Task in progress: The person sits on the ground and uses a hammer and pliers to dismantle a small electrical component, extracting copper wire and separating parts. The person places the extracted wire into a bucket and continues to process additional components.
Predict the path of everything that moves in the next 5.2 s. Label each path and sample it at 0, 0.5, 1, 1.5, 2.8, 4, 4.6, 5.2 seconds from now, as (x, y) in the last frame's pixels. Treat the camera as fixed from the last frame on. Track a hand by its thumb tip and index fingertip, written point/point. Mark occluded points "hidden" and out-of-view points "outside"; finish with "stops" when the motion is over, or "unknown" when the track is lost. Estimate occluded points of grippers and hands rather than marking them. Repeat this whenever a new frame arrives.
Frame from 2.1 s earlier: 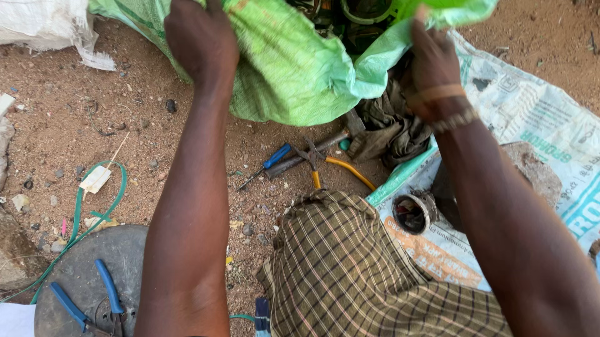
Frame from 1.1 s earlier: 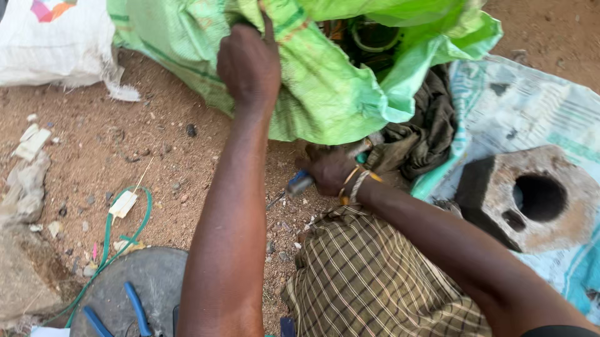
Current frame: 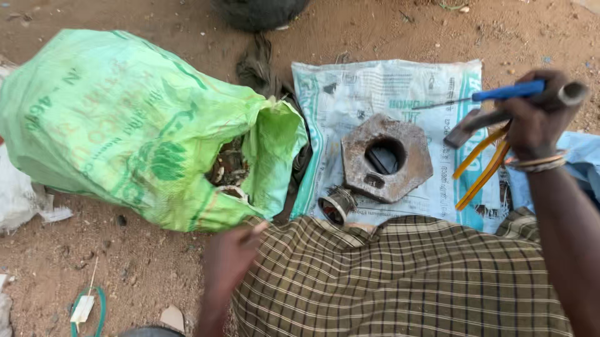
metal hammer: (497, 117) (476, 142) (483, 147) (489, 137) (446, 172) (446, 172) (446, 172) (436, 161)
blue-handled screwdriver: (487, 95) (468, 128) (469, 134) (484, 116) (397, 223) stops
yellow-handled pliers: (484, 164) (472, 184) (474, 191) (479, 176) (425, 217) stops
dark brown rag: (272, 94) (269, 103) outside (485, 56) stops
light blue sack: (572, 168) (572, 168) (572, 168) (572, 168) outside outside outside outside
cone-shaped electrical component: (337, 206) (337, 206) (337, 206) (337, 206) (337, 206) (313, 191) stops
left hand: (254, 237)/(255, 232) (278, 137)/(271, 106) outside (315, 156)/(312, 139) (302, 236)/(293, 229) (320, 207)/(303, 181) (366, 209)/(365, 197) (442, 198)/(427, 180)
right hand: (511, 101)/(526, 92) (482, 135)/(488, 123) (483, 144)/(487, 128) (495, 132)/(506, 115) (592, 268)/(594, 253) (599, 254)/outside (531, 248)/(565, 238) (546, 244)/(540, 224)

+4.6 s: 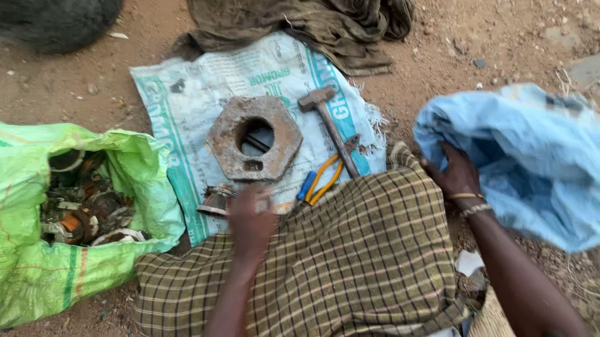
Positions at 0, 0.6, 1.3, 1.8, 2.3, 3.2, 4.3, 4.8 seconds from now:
metal hammer: (331, 126) (322, 121) (317, 111) (317, 111) (338, 101) (323, 159) (316, 177) (315, 176)
yellow-handled pliers: (330, 174) (330, 174) (332, 165) (363, 134) (376, 129) stops
light blue sack: (516, 159) (509, 127) (474, 114) (467, 112) (442, 105) stops
cone-shaped electrical component: (217, 201) (217, 201) (217, 201) (217, 201) (233, 192) (234, 164) (205, 181) (212, 175)
left hand: (271, 198)/(265, 188) (339, 154)/(322, 142) (356, 160)/(343, 138) (379, 133)/(373, 116) (237, 189)/(221, 185) (217, 162)/(219, 163) (268, 248)/(252, 234) (216, 181)/(209, 173)
right hand: (420, 162)/(440, 142) (432, 152)/(422, 137) (406, 140)/(403, 129) (401, 145)/(402, 128) (338, 123)/(346, 111) (331, 175)/(328, 162) (328, 176)/(314, 174) (325, 178)/(308, 177)

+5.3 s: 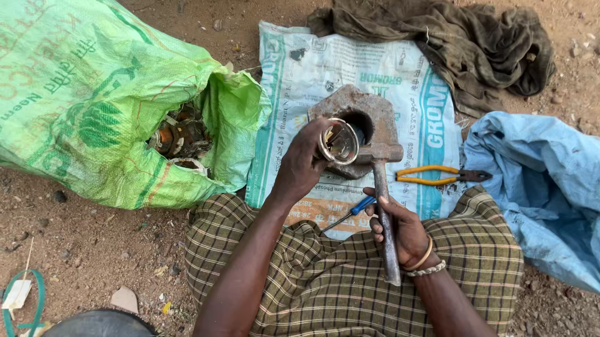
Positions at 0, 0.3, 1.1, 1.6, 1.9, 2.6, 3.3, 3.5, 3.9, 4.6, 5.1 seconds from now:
metal hammer: (382, 190) (382, 191) (392, 197) (481, 161) (372, 189) (390, 158) (479, 139) (360, 164) (427, 135) (382, 169) (422, 191)
cone-shaped electrical component: (337, 141) (330, 142) (338, 157) (328, 158) (327, 165) (335, 162) (331, 160) (332, 158) (330, 159) (335, 163) (370, 141)
left hand: (329, 164)/(328, 125) (336, 170)/(312, 122) (330, 178)/(330, 139) (331, 192)/(320, 141) (330, 192)/(319, 143) (341, 191)/(313, 132) (334, 186)/(311, 130) (337, 185)/(311, 132) (336, 189)/(310, 130) (334, 182)/(312, 131) (374, 169)/(365, 122)
right hand: (384, 200)/(366, 192) (384, 202)/(367, 193) (397, 205)/(383, 211) (460, 178)/(454, 177) (373, 201)/(382, 214) (400, 188)/(404, 184) (463, 164)/(457, 169) (372, 182)/(386, 177) (398, 172)/(406, 177) (391, 181)/(405, 187) (422, 201)/(413, 215)

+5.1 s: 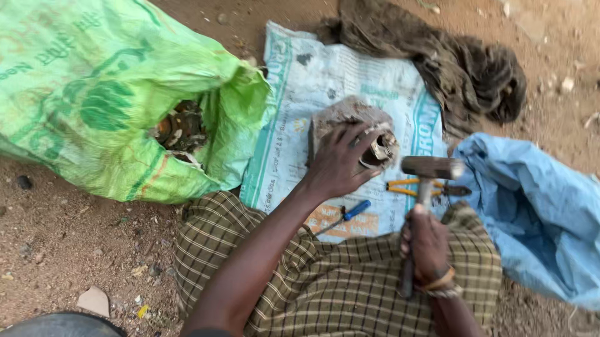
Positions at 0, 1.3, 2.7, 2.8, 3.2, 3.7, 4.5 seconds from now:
metal hammer: (424, 198) (469, 161) (415, 176) (364, 181) (399, 182) (398, 184) (403, 188)
cone-shaped electrical component: (377, 149) (335, 165) (335, 167) (330, 169) (336, 165) (335, 170) (344, 169)
left hand: (376, 176)/(373, 131) (332, 197)/(319, 148) (331, 196)/(318, 147) (330, 195)/(318, 145) (359, 181)/(333, 141) (332, 168)/(337, 149) (341, 196)/(340, 151)
right hand: (419, 209)/(409, 221) (451, 198)/(442, 211) (393, 190)/(392, 216) (359, 201)/(376, 212) (399, 183)/(390, 201) (402, 185)/(389, 201) (401, 194)/(391, 209)

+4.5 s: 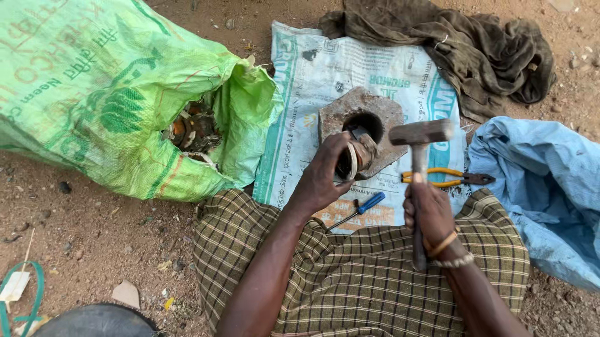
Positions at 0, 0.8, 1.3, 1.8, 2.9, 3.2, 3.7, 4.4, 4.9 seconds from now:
metal hammer: (419, 170) (447, 161) (496, 142) (434, 161) (415, 159) stops
cone-shaped electrical component: (356, 155) (345, 161) (342, 161) (345, 156) (299, 139) (309, 157) stops
copper wire coil with core: hidden hidden hidden hidden (343, 185) (359, 195) (361, 191) (349, 187) (356, 177)
left hand: (355, 183)/(349, 137) (353, 185)/(334, 132) (354, 187)/(333, 136) (362, 188)/(338, 139) (276, 137)/(281, 129) (356, 179)/(356, 160) (360, 199)/(357, 183) (344, 176)/(334, 179) (354, 190)/(351, 174)
right hand: (416, 176)/(407, 193) (435, 190)/(436, 186) (478, 178)/(466, 185) (434, 176)/(424, 190) (337, 201)/(345, 192) (359, 204)/(363, 191) (353, 210)/(369, 186) (367, 200)/(369, 189) (365, 177)/(368, 164)

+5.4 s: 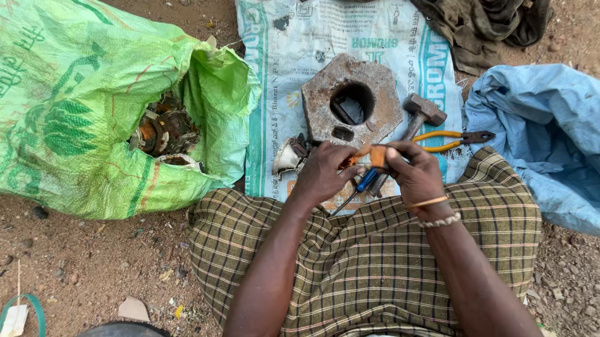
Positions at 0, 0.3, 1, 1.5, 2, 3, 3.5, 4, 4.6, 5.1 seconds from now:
metal hammer: (410, 133) (410, 133) (410, 133) (410, 133) (410, 133) (410, 133) (410, 133) (408, 127) (423, 150) (409, 154)
copper wire coil with core: (370, 157) (384, 153) (381, 129) (389, 130) (373, 139) (361, 161) (351, 141) (357, 133) (356, 136) (361, 140)
left hand: (364, 171)/(358, 153) (375, 166)/(373, 152) (373, 137)/(370, 121) (375, 138)/(372, 125) (363, 148)/(357, 135) (347, 158)/(343, 146) (337, 147)/(331, 138) (366, 149)/(355, 118) (363, 153)/(355, 124) (346, 151)/(356, 128)
right hand: (389, 154)/(386, 150) (398, 155)/(406, 146) (387, 147)/(392, 129) (385, 147)/(392, 138) (377, 153)/(382, 144) (378, 177)/(369, 162) (376, 143)/(378, 139) (387, 149)/(417, 128) (408, 179)/(428, 150) (405, 182)/(415, 149)

